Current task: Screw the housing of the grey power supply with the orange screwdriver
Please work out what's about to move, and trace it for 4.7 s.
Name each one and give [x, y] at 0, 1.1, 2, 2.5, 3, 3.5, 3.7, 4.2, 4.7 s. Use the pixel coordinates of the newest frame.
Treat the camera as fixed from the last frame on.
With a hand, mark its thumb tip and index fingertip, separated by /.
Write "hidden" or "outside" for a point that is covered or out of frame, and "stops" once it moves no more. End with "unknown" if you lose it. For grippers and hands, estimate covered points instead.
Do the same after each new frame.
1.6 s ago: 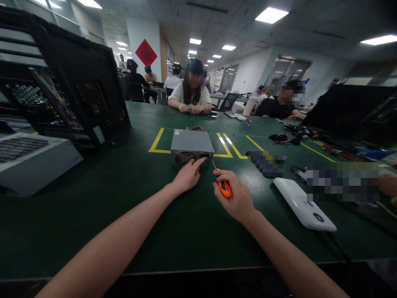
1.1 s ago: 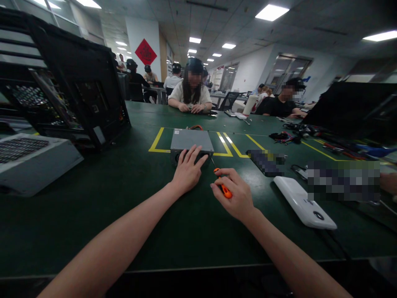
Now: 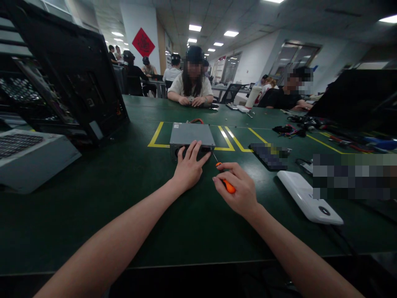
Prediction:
orange and black screwdriver: [224, 176] [226, 174] [222, 173] [223, 173] [225, 173] [223, 172] [221, 175] [226, 168] [236, 165]
right hand: [216, 180]/[216, 180] [220, 177]/[218, 178] [217, 177]/[215, 178] [218, 175]/[221, 172] [219, 175]/[219, 177] [217, 176]/[219, 171] [214, 179]/[215, 180] [222, 175]/[223, 165] [231, 171]/[232, 166]

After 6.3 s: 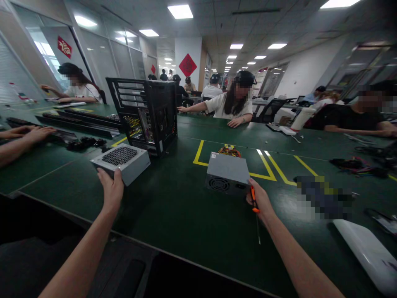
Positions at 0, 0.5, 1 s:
orange and black screwdriver: [255, 207] [253, 206] [265, 196]
right hand: [250, 180]/[248, 188] [250, 179]/[246, 187] [258, 170]/[261, 163]

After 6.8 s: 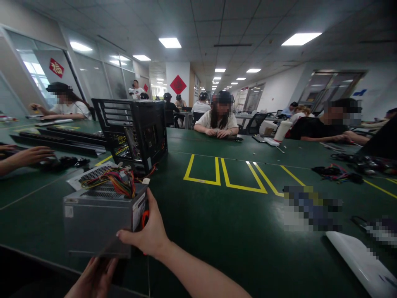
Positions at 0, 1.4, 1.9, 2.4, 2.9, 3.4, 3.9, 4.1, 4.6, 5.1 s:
orange and black screwdriver: [145, 219] [265, 213] [268, 211] [283, 224] [307, 292] outside outside outside outside [260, 283]
grey power supply with coloured wires: [104, 219] [228, 193] [230, 182] [229, 194] stops
left hand: [103, 263]/[104, 244] [205, 194]/[205, 192] unknown
right hand: [117, 243]/[149, 191] [247, 189]/[244, 189] [249, 184]/[246, 180] [281, 211]/[286, 200] outside/[319, 295] outside outside outside outside/[254, 290] [273, 287]/[254, 276]

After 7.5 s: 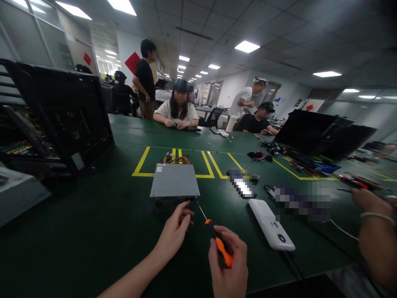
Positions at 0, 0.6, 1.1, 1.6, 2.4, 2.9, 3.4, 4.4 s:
orange and black screwdriver: [213, 231] [212, 232] [210, 235] [209, 233] [207, 237] [209, 235] [208, 238] [211, 236]
left hand: [189, 214]/[190, 203] [192, 223]/[194, 205] [190, 220]/[192, 201] [191, 218]/[192, 199] [187, 222]/[191, 200] [188, 225]/[191, 201] [190, 224]/[192, 201] [186, 207]/[192, 195]
right hand: [214, 240]/[220, 232] [214, 244]/[216, 231] [209, 246]/[214, 233] [210, 241]/[213, 231] [205, 247]/[205, 239] [209, 244]/[209, 229] [206, 248]/[207, 237] [210, 245]/[210, 234]

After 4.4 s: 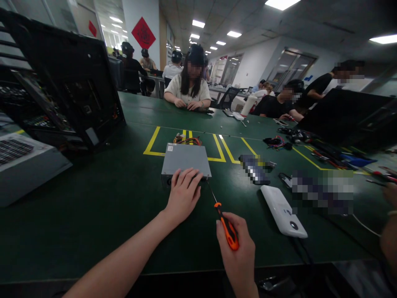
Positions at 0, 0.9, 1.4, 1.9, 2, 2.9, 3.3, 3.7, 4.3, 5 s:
orange and black screwdriver: [223, 216] [224, 215] [215, 226] [208, 218] [207, 216] [205, 216] [204, 217] [206, 216] [205, 218] [202, 218]
left hand: [198, 186]/[205, 175] [203, 180]/[201, 175] [194, 188]/[196, 181] [190, 187]/[194, 182] [191, 187]/[195, 182] [190, 186]/[195, 182] [190, 186]/[195, 182] [190, 186]/[195, 182] [193, 187]/[196, 183] [199, 188]/[200, 185]
right hand: [221, 224]/[222, 214] [223, 223]/[224, 210] [213, 234]/[213, 223] [205, 225]/[204, 214] [204, 225]/[203, 213] [204, 225]/[209, 215] [200, 226]/[203, 212] [205, 225]/[204, 212] [205, 226]/[200, 215] [201, 227]/[200, 213]

